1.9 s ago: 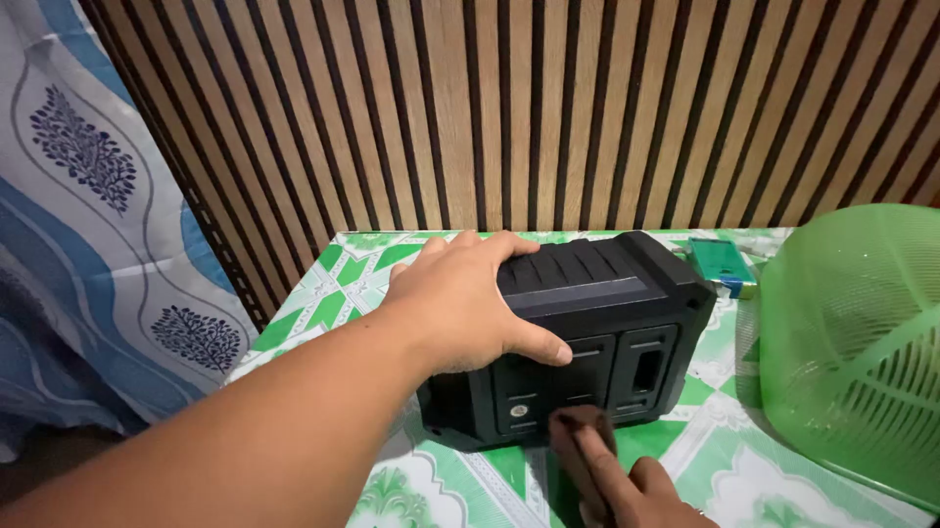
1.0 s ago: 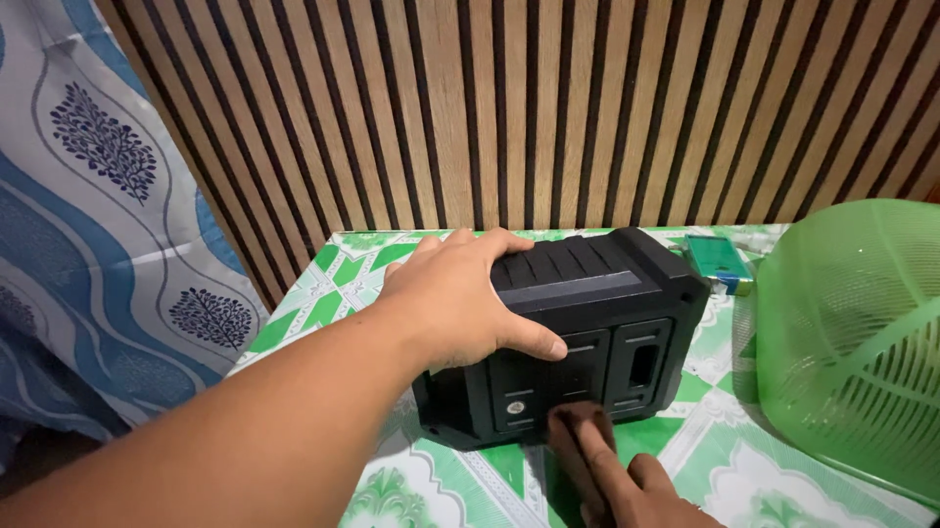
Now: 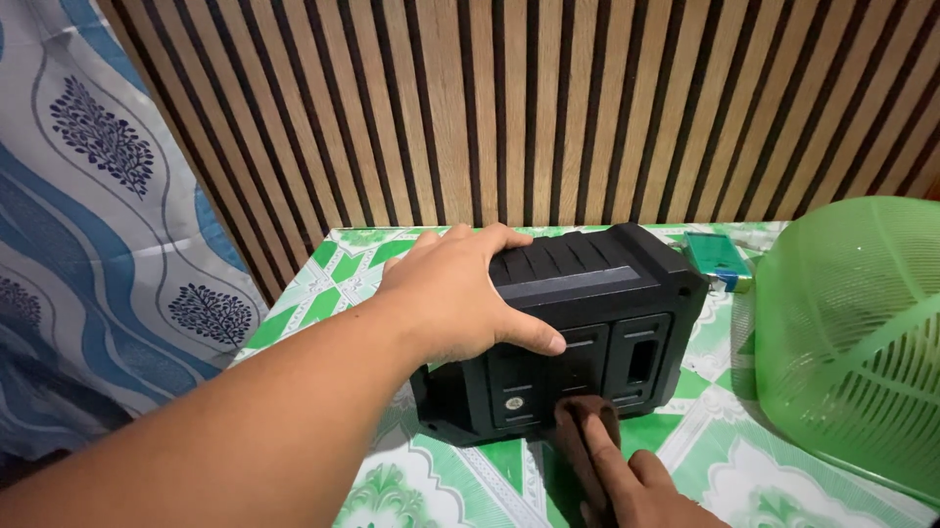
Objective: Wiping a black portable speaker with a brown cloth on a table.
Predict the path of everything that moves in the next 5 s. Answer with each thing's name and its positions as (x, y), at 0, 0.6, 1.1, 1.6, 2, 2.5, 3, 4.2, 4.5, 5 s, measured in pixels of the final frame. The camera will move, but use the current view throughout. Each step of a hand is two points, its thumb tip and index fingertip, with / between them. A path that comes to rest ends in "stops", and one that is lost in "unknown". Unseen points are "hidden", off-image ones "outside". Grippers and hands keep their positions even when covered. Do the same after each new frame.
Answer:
brown cloth: (579, 441) (577, 440) (579, 441) (573, 442) (574, 443) (582, 439) (572, 442) (633, 425) (632, 424) (588, 439)
right hand: (594, 511)/(587, 415) (599, 511)/(599, 423) (601, 507)/(599, 424) (606, 509)/(584, 419) (632, 484)/(572, 426) (604, 506)/(598, 407) (597, 504)/(557, 434) (614, 488)/(650, 389) (616, 490)/(643, 385) (598, 503)/(597, 402)

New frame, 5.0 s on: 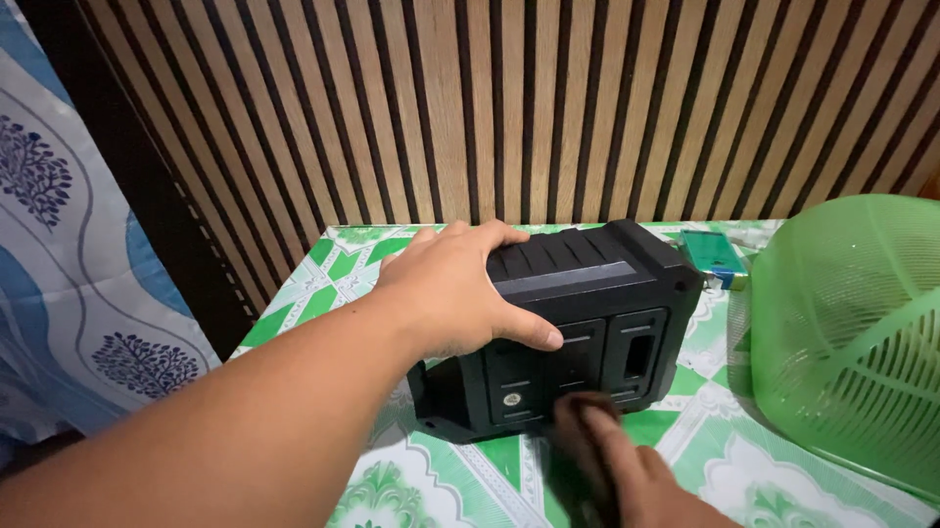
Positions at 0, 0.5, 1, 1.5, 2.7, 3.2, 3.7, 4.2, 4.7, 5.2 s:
brown cloth: (580, 439) (544, 443) (546, 446) (537, 434) (593, 429) (603, 446) (636, 426) (622, 423) (635, 426) (627, 425)
right hand: (589, 502)/(589, 401) (577, 496)/(524, 424) (577, 496)/(522, 428) (570, 489)/(530, 415) (599, 495)/(595, 402) (604, 470)/(606, 417) (636, 454)/(643, 406) (617, 483)/(631, 407) (613, 474)/(632, 380) (617, 491)/(630, 393)

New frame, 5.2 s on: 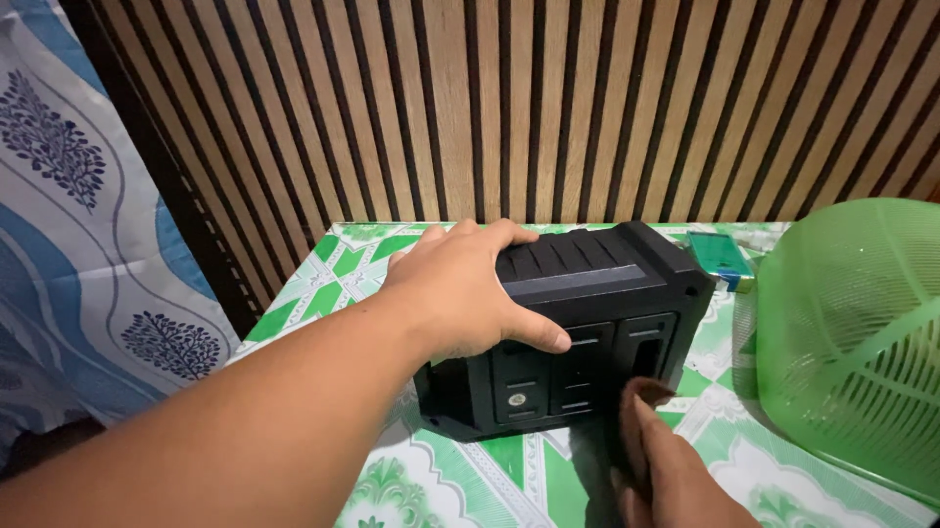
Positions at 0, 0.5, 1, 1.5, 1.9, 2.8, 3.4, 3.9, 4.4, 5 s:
brown cloth: (633, 424) (602, 421) (607, 426) (604, 428) (606, 430) (605, 429) (601, 441) (580, 429) (599, 422) (632, 421)
right hand: (623, 489)/(637, 392) (611, 491)/(604, 394) (623, 503)/(619, 403) (621, 501)/(608, 401) (621, 502)/(617, 406) (621, 508)/(612, 395) (618, 506)/(606, 402) (595, 514)/(585, 406) (599, 507)/(606, 388) (609, 488)/(654, 380)

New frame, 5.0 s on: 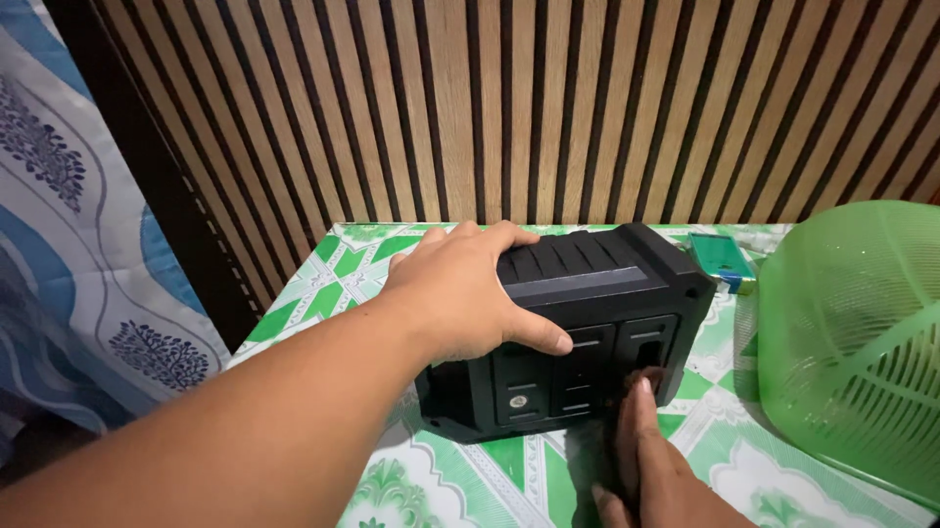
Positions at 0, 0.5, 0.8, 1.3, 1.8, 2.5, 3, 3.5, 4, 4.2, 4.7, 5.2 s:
brown cloth: (629, 422) (633, 420) (632, 421) (632, 422) (625, 431) (631, 426) (599, 433) stops
right hand: (606, 489)/(651, 382) (624, 490)/(643, 365) (624, 487)/(640, 365) (624, 486)/(638, 363) (632, 493)/(632, 404) (630, 496)/(643, 395) (621, 506)/(608, 419) (619, 514)/(611, 410) (630, 495)/(607, 409) (628, 498)/(605, 412) (626, 503)/(607, 411) (632, 491)/(606, 415)

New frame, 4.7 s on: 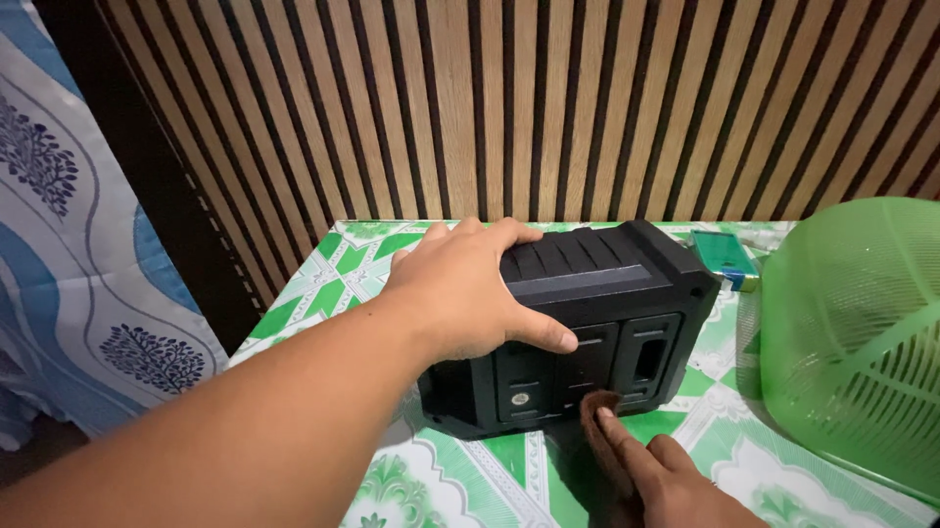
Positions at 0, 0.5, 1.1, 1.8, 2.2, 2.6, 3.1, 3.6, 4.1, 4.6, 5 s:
left hand: (565, 358)/(530, 238) (561, 358)/(528, 240) (560, 357)/(529, 239) (560, 357)/(527, 239) (562, 357)/(528, 239) (562, 356)/(528, 237) (561, 359)/(530, 241) (563, 358)/(529, 240) (563, 359)/(529, 241) (566, 261)/(529, 238) (527, 249)/(531, 239)

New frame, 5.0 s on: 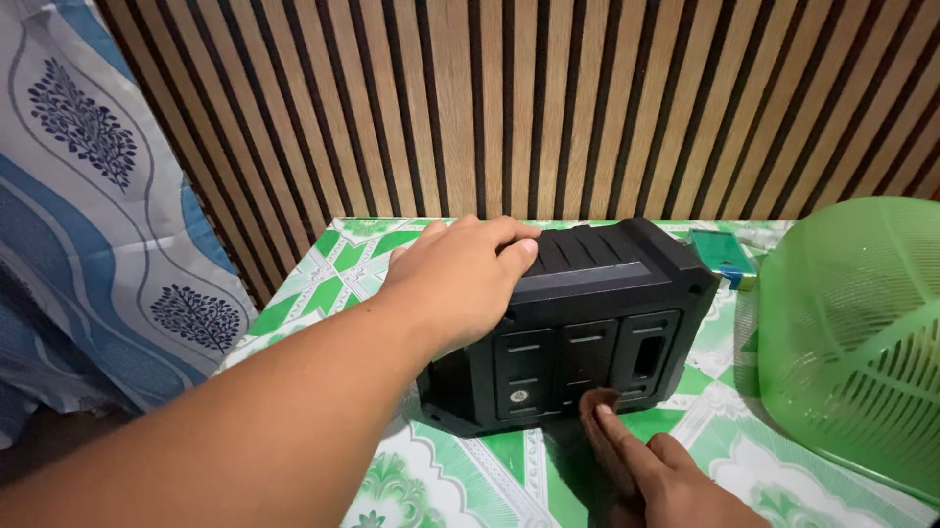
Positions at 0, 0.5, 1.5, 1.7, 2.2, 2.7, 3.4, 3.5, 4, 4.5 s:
black portable speaker: (568, 327) (568, 328) (580, 325) stops
brown cloth: (601, 433) (599, 434) (659, 443) (652, 352) (653, 299) (648, 295) (629, 301) stops
left hand: (526, 246)/(530, 235) (528, 246)/(530, 237) (539, 258)/(538, 237) (543, 264)/(542, 238) (549, 260)/(546, 237) (542, 253)/(542, 236) stops
right hand: (620, 508)/(610, 412) (612, 507)/(609, 409) (652, 496)/(654, 431) (657, 439)/(652, 334) (705, 398)/(650, 279) (688, 388)/(645, 277) (661, 390)/(652, 294) (658, 395)/(649, 296) (658, 390)/(650, 296) (658, 387)/(652, 298)

